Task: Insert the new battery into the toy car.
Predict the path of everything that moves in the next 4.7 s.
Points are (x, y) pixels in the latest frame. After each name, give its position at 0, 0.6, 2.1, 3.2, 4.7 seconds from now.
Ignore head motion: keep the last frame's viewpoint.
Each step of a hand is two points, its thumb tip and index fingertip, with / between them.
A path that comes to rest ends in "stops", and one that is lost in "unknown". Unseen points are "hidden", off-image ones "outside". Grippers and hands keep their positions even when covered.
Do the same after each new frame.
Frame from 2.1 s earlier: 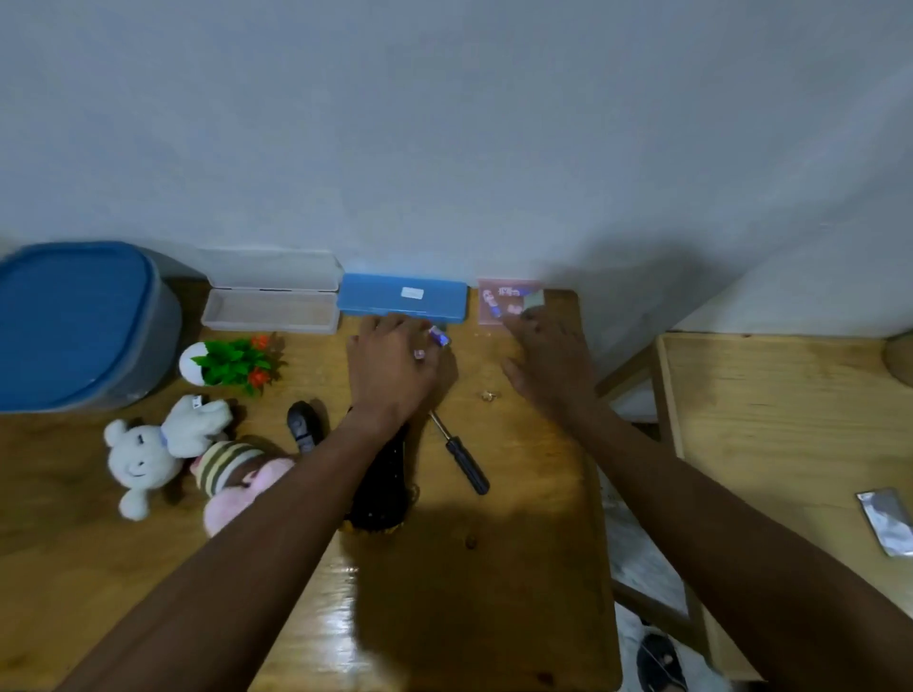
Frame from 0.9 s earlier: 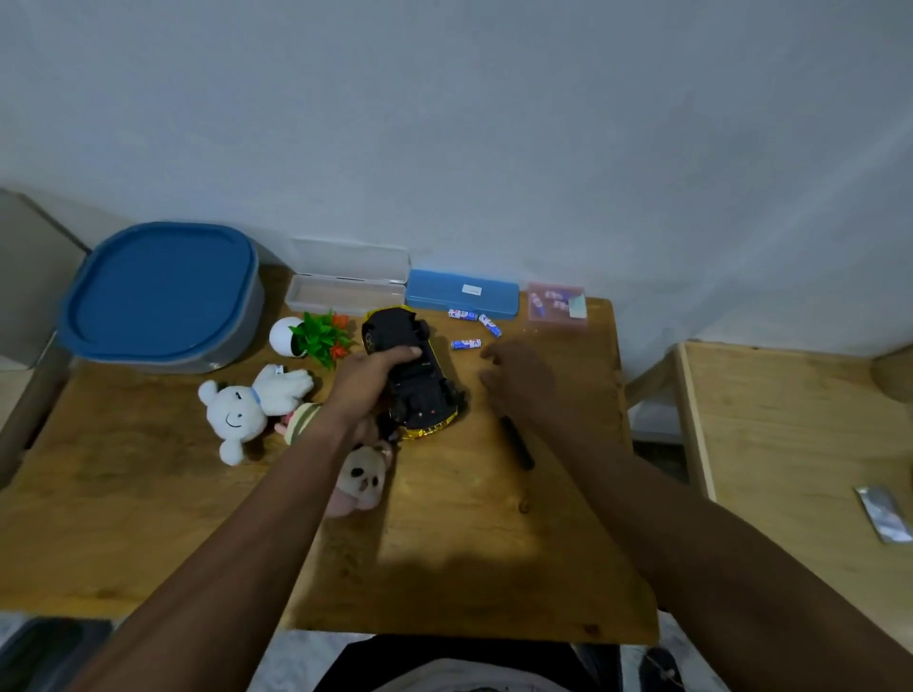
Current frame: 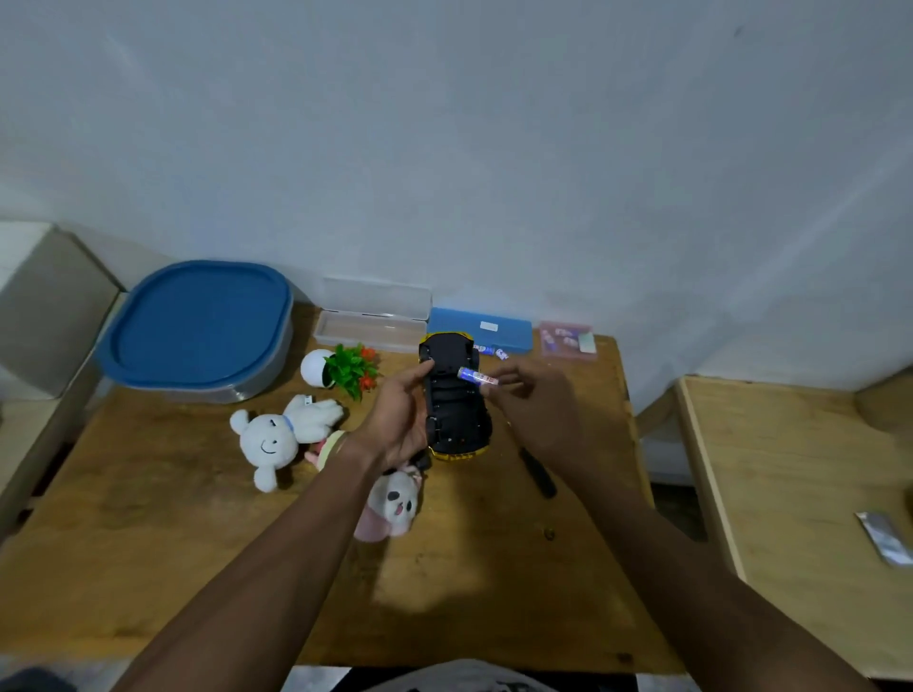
black and yellow toy car: (454, 397) (440, 409) (446, 390) (477, 388) (425, 382)
blue and white AA battery: (476, 377) (436, 395) (442, 374) hidden (428, 376)
blue and white AA battery: (496, 352) hidden (506, 361) (470, 376) (416, 382)
left hand: (432, 366)/(463, 372) (421, 378)/(463, 381) (429, 361)/(456, 366) (462, 354)/(486, 361) (411, 354)/(430, 361)
right hand: (485, 388)/(484, 379) (447, 396)/(447, 379) (524, 374)/(522, 371) (497, 366)/(489, 352) (463, 338)/(490, 347)

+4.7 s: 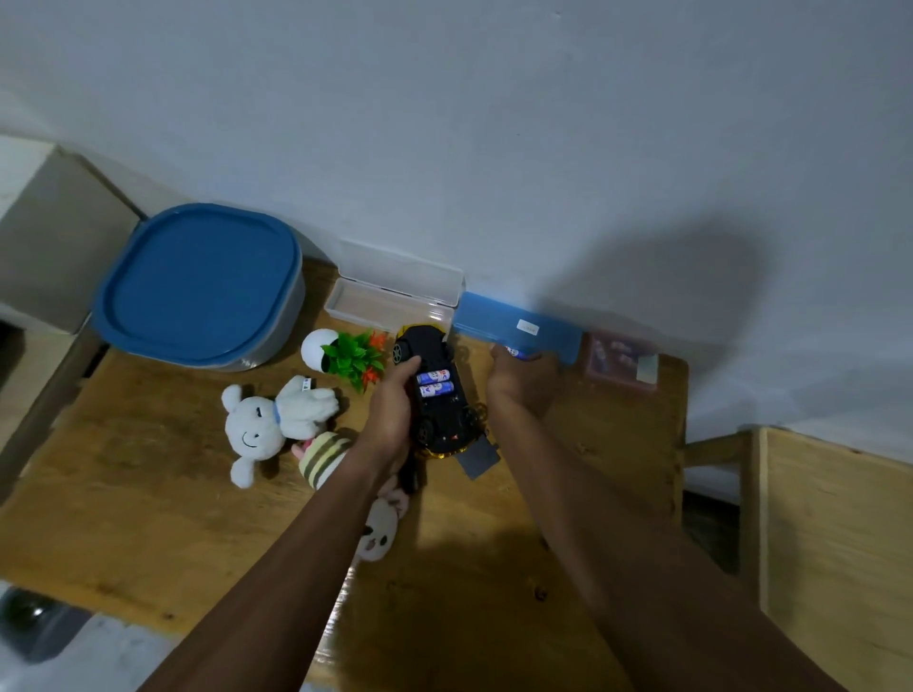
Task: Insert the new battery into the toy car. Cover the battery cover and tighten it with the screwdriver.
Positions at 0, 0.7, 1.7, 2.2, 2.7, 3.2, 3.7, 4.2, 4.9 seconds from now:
black and yellow toy car: (435, 391) (453, 417) (435, 455) (432, 444) (436, 445) (413, 449) (407, 456) (421, 464) (425, 484)
blue and white AA battery: (437, 390) (453, 414) (432, 449) (436, 443) (437, 442) (412, 445) (408, 454) (421, 463) hidden
blue and white AA battery: (432, 377) (451, 400) (434, 435) (435, 426) (436, 428) (413, 432) (410, 439) (428, 450) hidden
blue and white AA battery: (519, 352) (513, 417) (427, 483) (430, 468) (437, 456) (412, 459) (406, 469) (417, 478) hidden
black battery cover: (478, 457) (478, 457) hidden hidden hidden (481, 442) (481, 438) (485, 435) (441, 454)
left hand: (420, 363)/(444, 368) (433, 385)/(467, 388) (410, 418)/(458, 427) (410, 411)/(459, 419) (419, 413)/(455, 420) (398, 411)/(434, 422) (398, 435)/(431, 439) (418, 450)/(448, 455) (410, 439)/(453, 459)
right hand: (492, 341)/(525, 355) (537, 402)/(511, 418) (452, 470)/(456, 472) (457, 485)/(466, 469) (495, 469)/(488, 445) (466, 470)/(493, 452) (467, 468)/(481, 451) (499, 475)/(494, 456) (453, 476)/(440, 463)

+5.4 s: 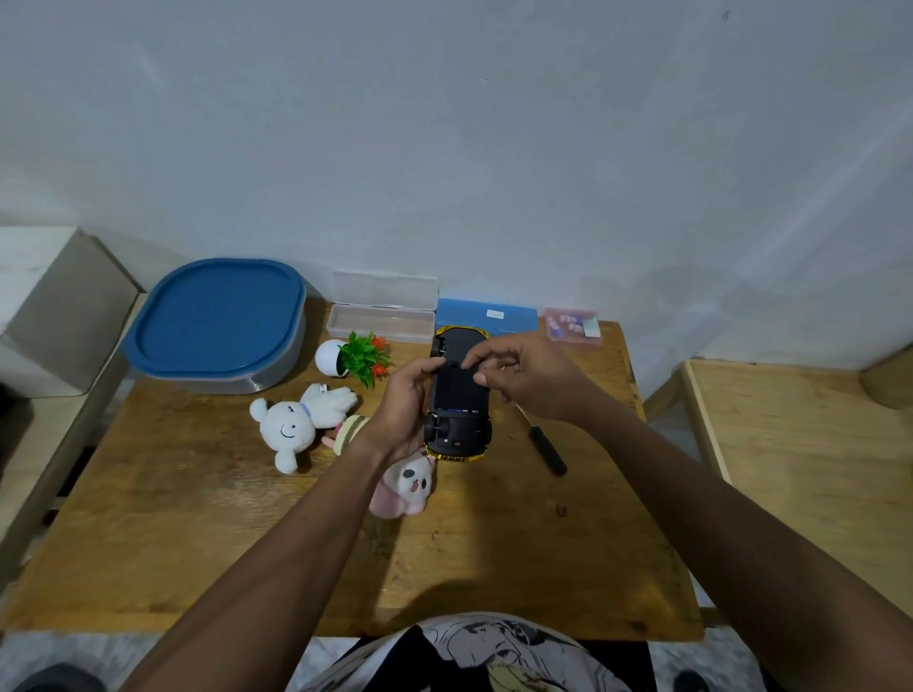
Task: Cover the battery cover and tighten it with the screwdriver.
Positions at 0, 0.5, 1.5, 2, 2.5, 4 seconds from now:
black and yellow toy car: (459, 392) (459, 390) (457, 405) (462, 412) (462, 411) (468, 397)
black battery cover: (459, 388) (459, 387) (457, 402) (464, 411) (464, 410) (468, 395)
left hand: (442, 359)/(477, 372) (442, 358)/(476, 367) (453, 384)/(462, 383) (457, 392)/(469, 394) (457, 391)/(470, 393) (461, 374)/(472, 375)
right hand: (476, 373)/(464, 368) (479, 371)/(463, 367) (513, 389)/(512, 387) (515, 425)/(513, 420) (510, 430)/(508, 425) (484, 369)/(481, 365)

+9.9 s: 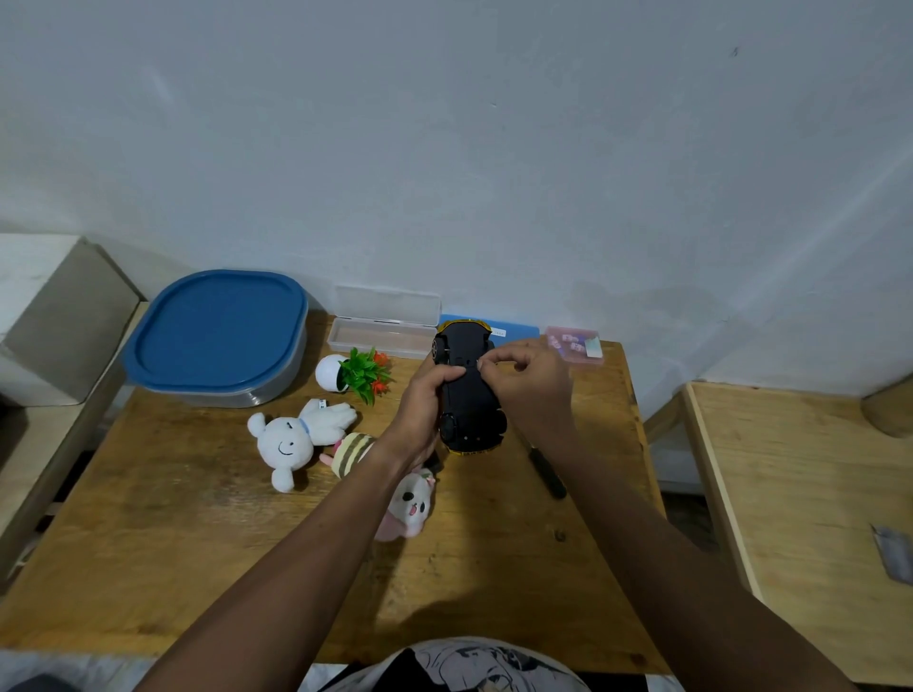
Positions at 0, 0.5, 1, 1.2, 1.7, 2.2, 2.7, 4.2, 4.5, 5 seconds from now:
black and yellow toy car: (468, 385) (468, 387) (467, 391) (468, 391) (470, 391) (469, 391) (468, 390) (478, 417) (470, 415) (453, 397)
black battery cover: (468, 390) (468, 388) (467, 391) (468, 391) (470, 393) (469, 394) (469, 393) (478, 415) (472, 414) (454, 397)
black-handled screwdriver: (544, 468) (544, 468) (544, 468) (544, 468) (544, 468) (544, 468) hidden (534, 447) (538, 418) (503, 395)
left hand: (461, 370)/(472, 348) (456, 369)/(474, 362) (454, 371)/(480, 366) (454, 371)/(480, 366) (460, 372)/(476, 362) (459, 378)/(471, 357) (459, 378)/(471, 362) (464, 398)/(482, 397) (461, 397)/(479, 399) (457, 379)/(466, 381)
right hand: (484, 356)/(479, 361) (484, 356)/(479, 356) (481, 365)/(481, 356) (478, 360)/(479, 353) (482, 356)/(481, 357) (480, 362)/(477, 359) (479, 363)/(491, 367) (523, 447)/(531, 439) (529, 422)/(526, 407) (487, 388)/(478, 374)

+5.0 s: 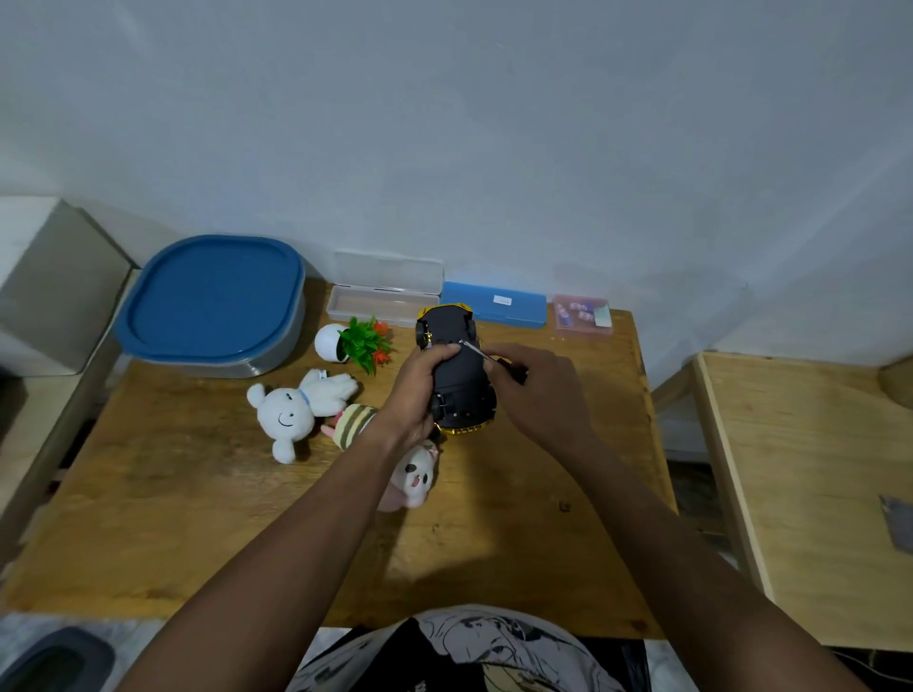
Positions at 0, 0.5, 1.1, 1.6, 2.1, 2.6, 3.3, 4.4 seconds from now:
black battery cover: (458, 368) (455, 366) (457, 366) (460, 370) (462, 375) (457, 379) (460, 382) (459, 389)
left hand: (461, 349)/(470, 352) (457, 346)/(465, 347) (459, 347)/(471, 349) (464, 353)/(460, 330) (463, 359)/(459, 336) (461, 363)/(455, 339) stops
right hand: (492, 359)/(482, 344) (487, 356)/(477, 339) (490, 356)/(480, 338) (492, 355)/(478, 338) (493, 352)/(480, 346) (489, 361)/(494, 362) (495, 349)/(517, 372) (495, 359)/(512, 364)

